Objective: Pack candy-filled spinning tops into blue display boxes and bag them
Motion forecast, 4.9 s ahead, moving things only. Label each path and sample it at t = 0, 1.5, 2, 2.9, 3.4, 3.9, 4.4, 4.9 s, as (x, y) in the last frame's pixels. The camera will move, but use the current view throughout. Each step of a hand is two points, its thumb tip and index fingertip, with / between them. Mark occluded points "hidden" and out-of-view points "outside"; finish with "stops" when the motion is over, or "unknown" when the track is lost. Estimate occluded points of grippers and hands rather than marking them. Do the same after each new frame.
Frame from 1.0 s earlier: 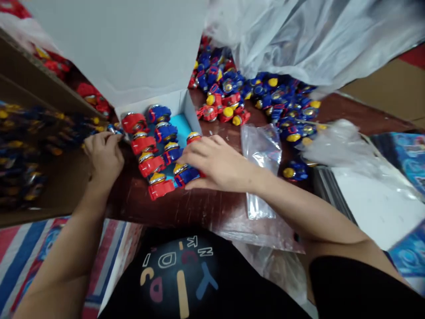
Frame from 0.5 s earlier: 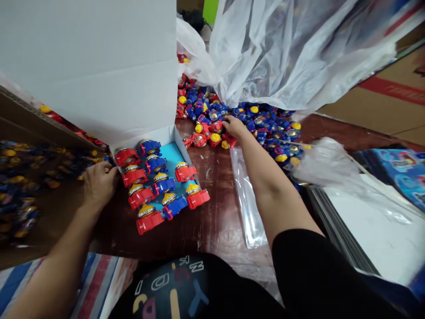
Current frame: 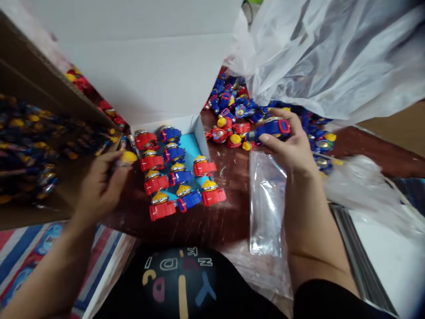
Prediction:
blue spinning top: (272, 129) hidden (192, 135) stops
blue spinning top: hidden hidden hidden (203, 165) (212, 158) (229, 140) (194, 147) (196, 151)
candy tube with yellow cap: hidden hidden (124, 146) (173, 175) (170, 172) (206, 148) hidden hidden
left hand: (126, 173)/(124, 154) (169, 138)/(178, 130) (127, 152)/(123, 148) (181, 180)/(185, 164) (180, 180)/(182, 163) (218, 206)/(215, 175) (211, 197)/(215, 182) unknown
right hand: (260, 140)/(274, 114) (176, 130)/(181, 127) (222, 109)/(231, 107) (179, 183)/(187, 152) (220, 173)/(212, 142) (236, 152)/(226, 128) (207, 152)/(196, 146) (202, 150)/(197, 139)

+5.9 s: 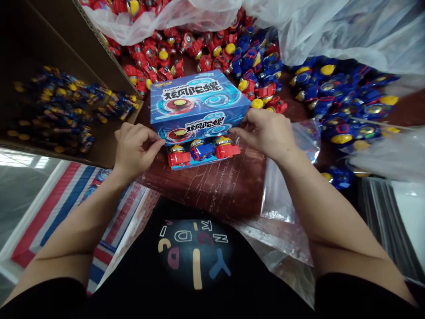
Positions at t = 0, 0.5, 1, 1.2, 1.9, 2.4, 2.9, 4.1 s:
blue display box: (198, 117) (196, 116) (189, 110) (202, 112) (196, 127) stops
clear plastic bag: (287, 173) (287, 173) (287, 173) (287, 173) (265, 182) (288, 174) (358, 149) hidden
left hand: (162, 140)/(156, 144) (161, 149)/(158, 140) (200, 155)/(217, 145) (200, 154)/(220, 128) (271, 144)/(281, 154) (315, 139)/(309, 138) (325, 117)/(308, 129) unknown
right hand: (231, 129)/(243, 128) (240, 143)/(240, 139) (217, 161)/(218, 127) (274, 144)/(307, 122) (341, 194)/(327, 184) (379, 186)/(359, 184) outside unknown

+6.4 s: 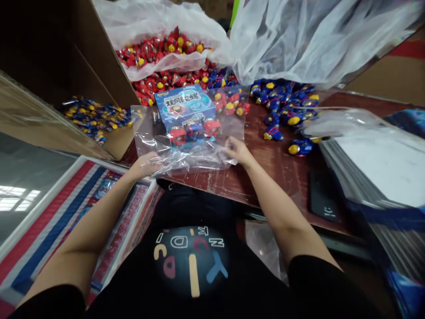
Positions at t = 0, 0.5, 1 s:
blue display box: (188, 115) (213, 148) (223, 160)
clear plastic bag: (189, 137) (213, 183) (216, 231)
left hand: (166, 166)/(157, 161) (179, 186)/(176, 181) (174, 200)/(182, 200)
right hand: (216, 149)/(226, 148) (246, 184)/(241, 186) (259, 230)/(250, 227)

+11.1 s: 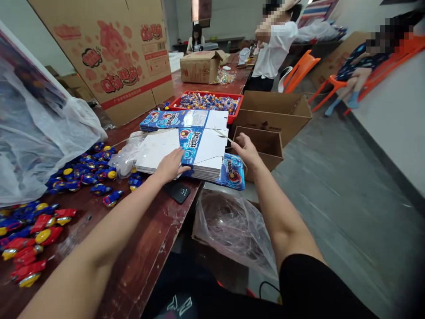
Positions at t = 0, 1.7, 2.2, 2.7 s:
blue display box: (189, 144) outside outside outside
right hand: (233, 142)/(238, 137) (38, 220)/(40, 206) (44, 242)/(54, 220) outside

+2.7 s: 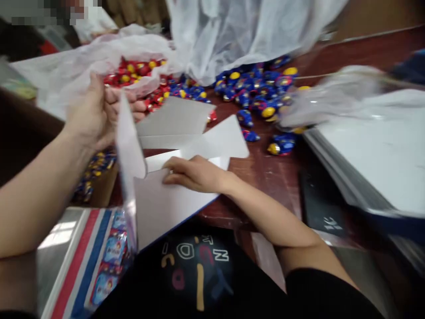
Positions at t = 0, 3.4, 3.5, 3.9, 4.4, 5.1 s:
blue display box: (169, 173) (149, 155) (150, 158) (142, 154) (141, 154) (132, 164)
right hand: (156, 181)/(157, 175) (183, 184)/(197, 162) (177, 191)/(189, 165) (170, 186)/(181, 167) (176, 177)/(193, 155) (159, 182)/(169, 164)

